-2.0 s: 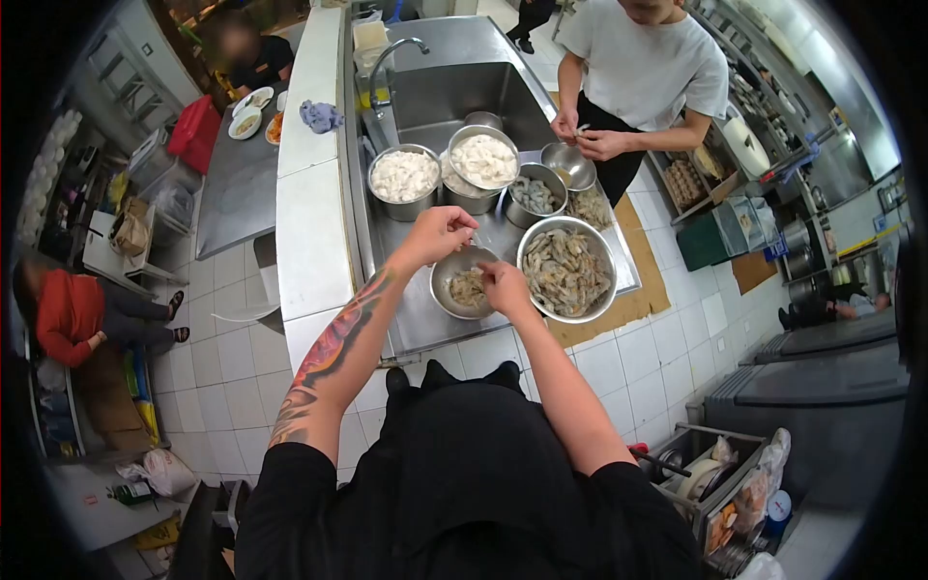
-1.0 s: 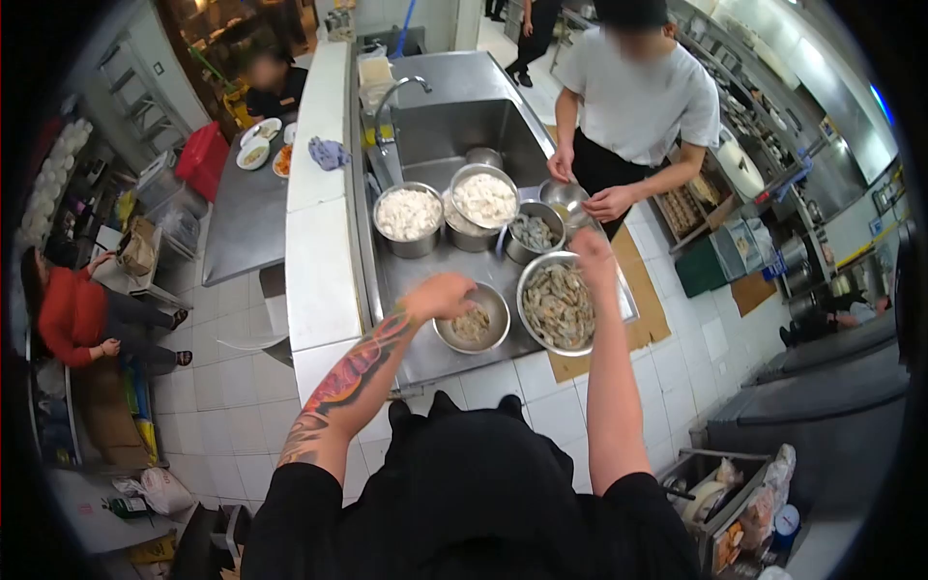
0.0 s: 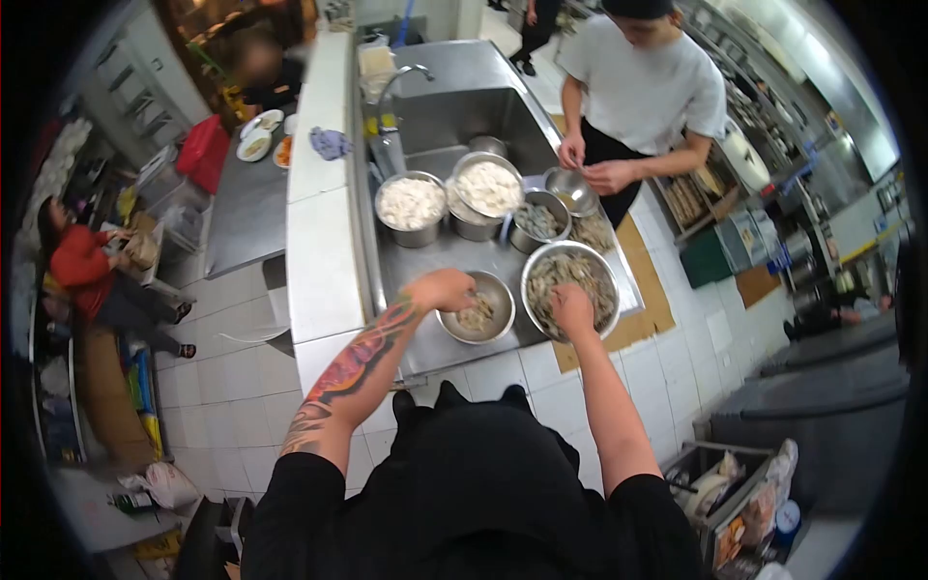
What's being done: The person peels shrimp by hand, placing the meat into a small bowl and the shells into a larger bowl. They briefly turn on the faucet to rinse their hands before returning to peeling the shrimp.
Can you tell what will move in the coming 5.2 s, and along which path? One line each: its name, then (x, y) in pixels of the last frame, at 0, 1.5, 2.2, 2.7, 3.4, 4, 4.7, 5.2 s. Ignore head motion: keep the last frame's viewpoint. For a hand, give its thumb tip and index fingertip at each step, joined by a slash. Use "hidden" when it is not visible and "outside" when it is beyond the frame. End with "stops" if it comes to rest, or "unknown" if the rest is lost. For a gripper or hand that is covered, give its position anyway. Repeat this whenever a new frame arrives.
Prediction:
raw grey shrimp: hidden (487, 285) (494, 279) (477, 274) (479, 283) (487, 275) (488, 272) (494, 262)
left hand: (471, 300)/(469, 285) (480, 281)/(488, 272) (491, 269)/(497, 266) (466, 267)/(469, 256) (482, 271)/(478, 267) (484, 268)/(483, 266) (486, 267)/(486, 264) (493, 265)/(494, 256)
right hand: (553, 293)/(553, 288) (489, 279)/(486, 279) (498, 271)/(493, 278) (489, 283)/(492, 270) (486, 273)/(478, 269) (488, 274)/(488, 264) (490, 273)/(491, 262) (503, 259)/(500, 255)

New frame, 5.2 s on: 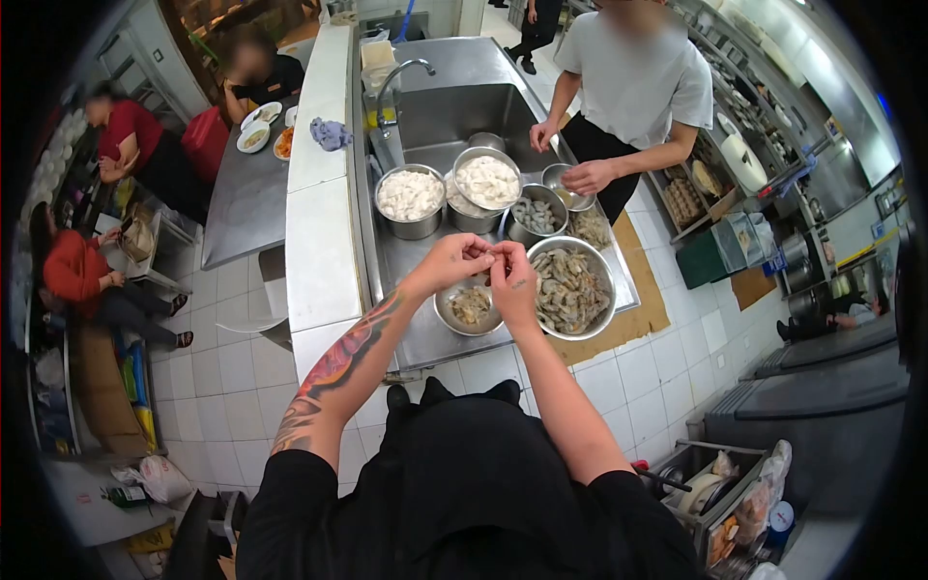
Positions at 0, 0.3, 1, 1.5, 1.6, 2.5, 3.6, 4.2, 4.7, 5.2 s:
raw grey shrimp: (492, 254) (488, 257) (481, 260) (485, 267) (480, 266) (479, 265) (481, 274) stops
left hand: (491, 257)/(492, 248) (485, 255)/(486, 246) (474, 248)/(480, 242) (482, 250)/(487, 249) (477, 247)/(481, 247) (476, 249)/(475, 249) (475, 267)/(471, 264) (478, 260)/(475, 258) stops
right hand: (501, 251)/(498, 247) (495, 254)/(491, 252) (495, 266)/(488, 265) (499, 267)/(487, 269) (487, 271)/(479, 276) (485, 260)/(478, 271) (475, 274)/(477, 267) (480, 271)/(480, 264) stops

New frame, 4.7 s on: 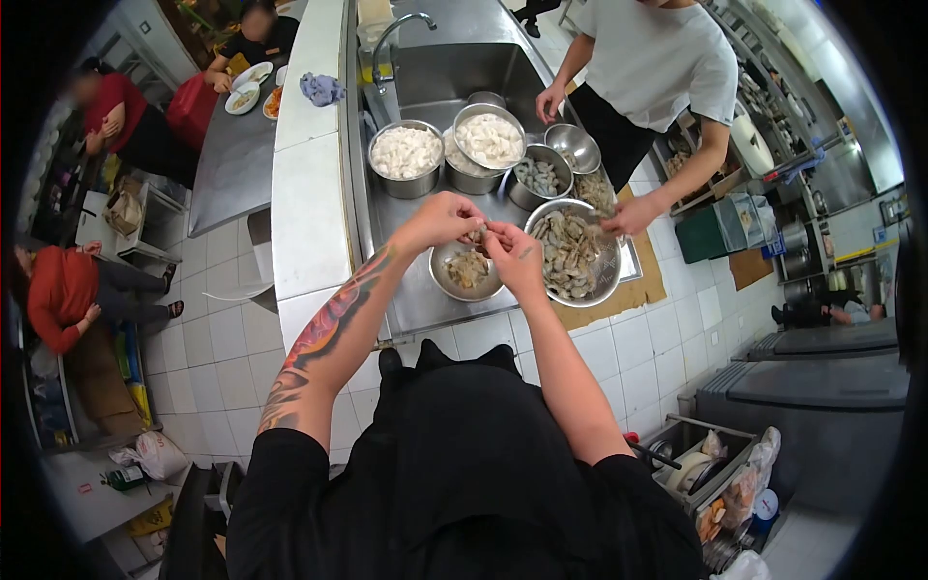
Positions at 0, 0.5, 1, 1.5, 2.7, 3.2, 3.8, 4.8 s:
raw grey shrimp: (480, 233) (481, 238) (486, 239) (482, 223) (488, 217) (484, 198) (480, 246) hidden
left hand: (482, 219)/(482, 219) (479, 224)/(476, 217) (476, 232)/(480, 223) (475, 208)/(475, 202) (483, 210)/(479, 202) (476, 196)/(473, 187) (474, 192)/(472, 184) (476, 221)/(477, 207)
right hand: (489, 229)/(486, 225) (484, 229)/(482, 223) (492, 229)/(489, 229) (488, 245)/(480, 238) (485, 218)/(480, 226) (492, 232)/(488, 230) (479, 237)/(476, 241) (579, 207)/(579, 205)

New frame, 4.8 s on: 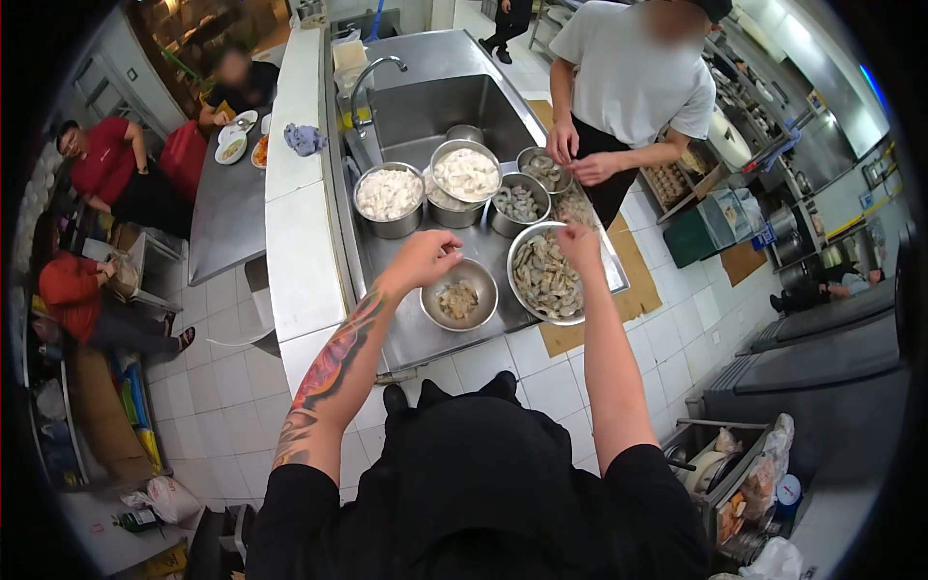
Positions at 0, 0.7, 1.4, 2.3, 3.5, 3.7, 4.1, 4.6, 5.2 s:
raw grey shrimp: hidden (552, 256) (474, 264) (469, 266) (458, 258) (460, 262) (466, 266) stops
left hand: (458, 254)/(458, 242) (460, 255)/(457, 245) (468, 259)/(474, 251) (468, 259)/(473, 254) (457, 258)/(458, 251) stops
right hand: (558, 229)/(558, 227) (556, 252)/(558, 260) (471, 264)/(477, 254) (468, 263)/(463, 266) (462, 262)/(462, 250) (461, 265)/(460, 253) (469, 263)/(461, 257) stops

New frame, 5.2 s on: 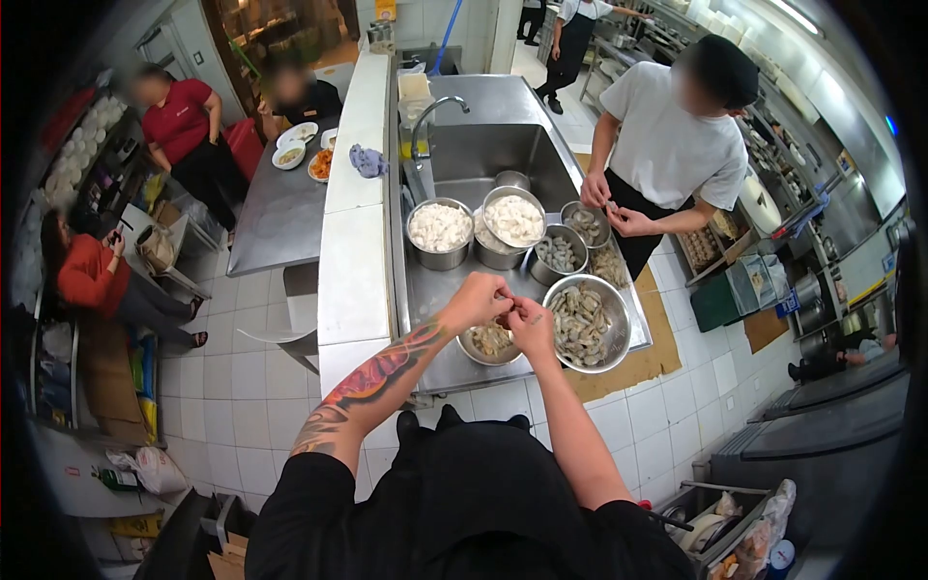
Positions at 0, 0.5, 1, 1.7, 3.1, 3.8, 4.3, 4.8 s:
left hand: (509, 299)/(505, 293) (508, 292)/(507, 289) (514, 295)/(513, 289) (512, 293)/(511, 285) (504, 296)/(506, 289) (494, 286)/(499, 280) (494, 289)/(492, 285) (504, 291)/(504, 287)

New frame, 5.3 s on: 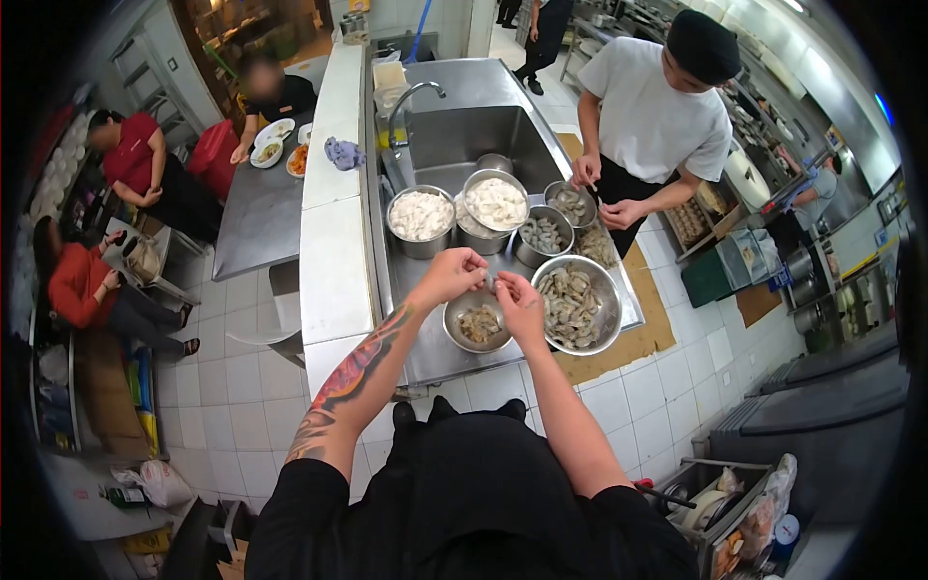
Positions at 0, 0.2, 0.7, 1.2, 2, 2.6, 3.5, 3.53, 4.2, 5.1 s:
raw grey shrimp: hidden hidden hidden hidden hidden hidden (563, 299) (559, 298) (495, 272) (493, 281)
right hand: (500, 280)/(497, 272) (488, 281)/(490, 273) (498, 283)/(491, 278) (508, 281)/(496, 277) (577, 258)/(577, 254) (556, 302)/(559, 298) (576, 275)/(567, 277) (568, 275)/(559, 278) (497, 276)/(494, 280) (495, 282)/(495, 281)

